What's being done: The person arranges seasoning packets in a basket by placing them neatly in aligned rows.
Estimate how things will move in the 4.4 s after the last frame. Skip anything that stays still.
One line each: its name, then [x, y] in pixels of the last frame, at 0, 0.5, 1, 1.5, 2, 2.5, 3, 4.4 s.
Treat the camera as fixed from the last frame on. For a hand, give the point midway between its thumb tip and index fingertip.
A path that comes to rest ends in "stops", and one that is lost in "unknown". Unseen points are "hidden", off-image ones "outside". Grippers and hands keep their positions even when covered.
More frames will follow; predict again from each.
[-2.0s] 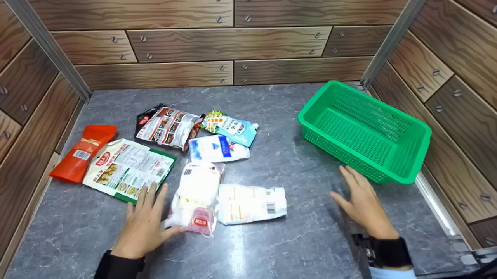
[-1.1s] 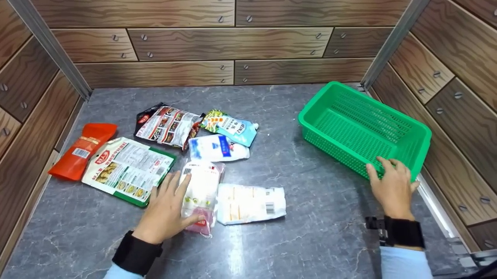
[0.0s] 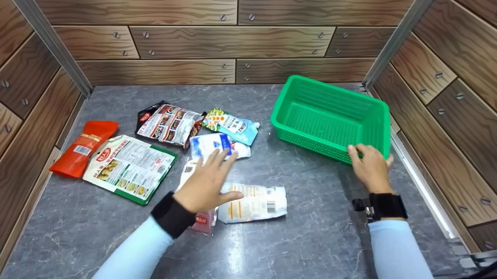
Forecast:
green plastic basket: [330, 122] [313, 122] [305, 126] [306, 134] [306, 140] stops
left hand: [248, 175] [270, 154] [278, 157] [277, 168] [276, 176] [275, 178] [271, 171] [132, 164]
right hand: [356, 149] [346, 149] [347, 153] [348, 163] [348, 170] [346, 171] [342, 162] [261, 202]

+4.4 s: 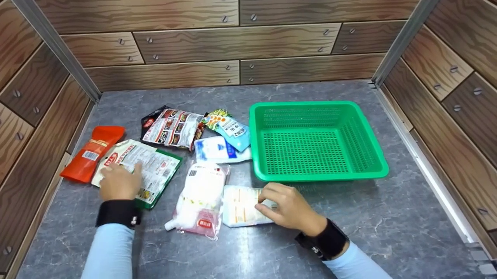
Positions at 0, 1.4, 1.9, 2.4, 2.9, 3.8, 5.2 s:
white and green mushroom soup packet: [137, 172] [137, 170] [138, 170] [138, 170] [137, 168] [153, 156] [221, 183]
left hand: [138, 169] [139, 186] [141, 181] [138, 178] [138, 171] [156, 161] [209, 179]
right hand: [265, 206] [245, 209] [246, 209] [246, 210] [247, 209] [243, 196] [251, 182]

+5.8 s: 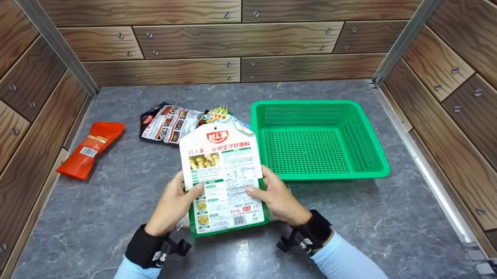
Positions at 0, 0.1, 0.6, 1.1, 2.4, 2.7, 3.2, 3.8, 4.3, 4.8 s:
white and green mushroom soup packet: [224, 178] [225, 175] [233, 179] [235, 173] [242, 153] [240, 147] [221, 142] [223, 141] [236, 153] [238, 167]
left hand: [211, 179] [212, 181] [217, 186] [214, 178] [231, 183] [225, 181] [216, 175] [221, 177] [232, 183] [236, 189]
right hand: [252, 178] [254, 176] [254, 175] [254, 170] [247, 167] [245, 164] [245, 164] [269, 156] [267, 167] [267, 180]

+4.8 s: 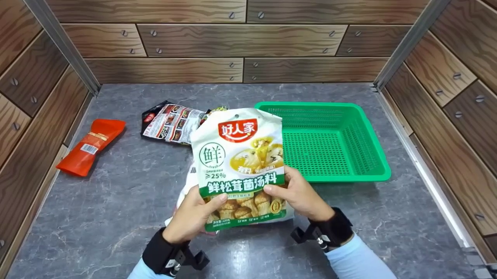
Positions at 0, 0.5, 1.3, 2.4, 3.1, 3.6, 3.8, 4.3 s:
white and green mushroom soup packet: [241, 167] [249, 172] [256, 172] [294, 116] [315, 97] [333, 103] [344, 105] [359, 115]
left hand: [238, 190] [243, 192] [249, 190] [241, 171] [269, 168] [270, 171] stops
right hand: [269, 181] [275, 170] [282, 154] [325, 112] [344, 102] [357, 108] [367, 111] [383, 120]

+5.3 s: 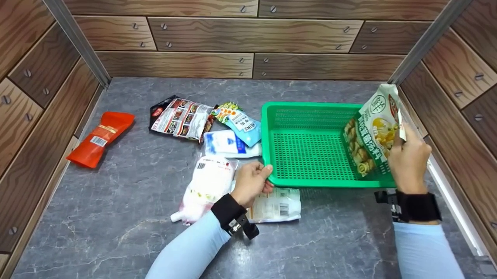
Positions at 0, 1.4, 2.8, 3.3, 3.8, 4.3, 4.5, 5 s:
white and green mushroom soup packet: [374, 132] [380, 134] [387, 133] stops
left hand: [278, 173] [278, 172] [279, 172] [254, 158] [215, 136] [194, 135] stops
right hand: [399, 129] [397, 146] [420, 135] [427, 128] [339, 145] [307, 161] [295, 170] [289, 177]

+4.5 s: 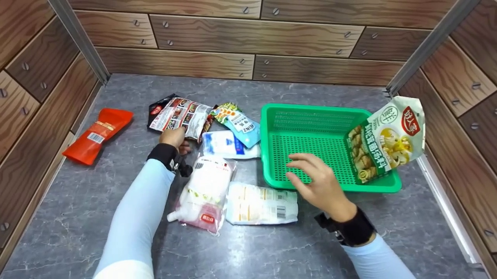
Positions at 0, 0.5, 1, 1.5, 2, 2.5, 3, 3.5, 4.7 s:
black and red seasoning packet: [181, 117] [181, 117] [179, 117] [171, 125] [165, 135] [162, 142] [161, 146] [158, 147] [207, 166]
left hand: [191, 135] [194, 136] [193, 136] [184, 140] [176, 146] [177, 153] [174, 155] [172, 156] [212, 179]
right hand: [293, 173] [287, 179] [288, 182] [289, 189] [286, 195] [284, 203] [272, 210] [270, 208] [271, 201]

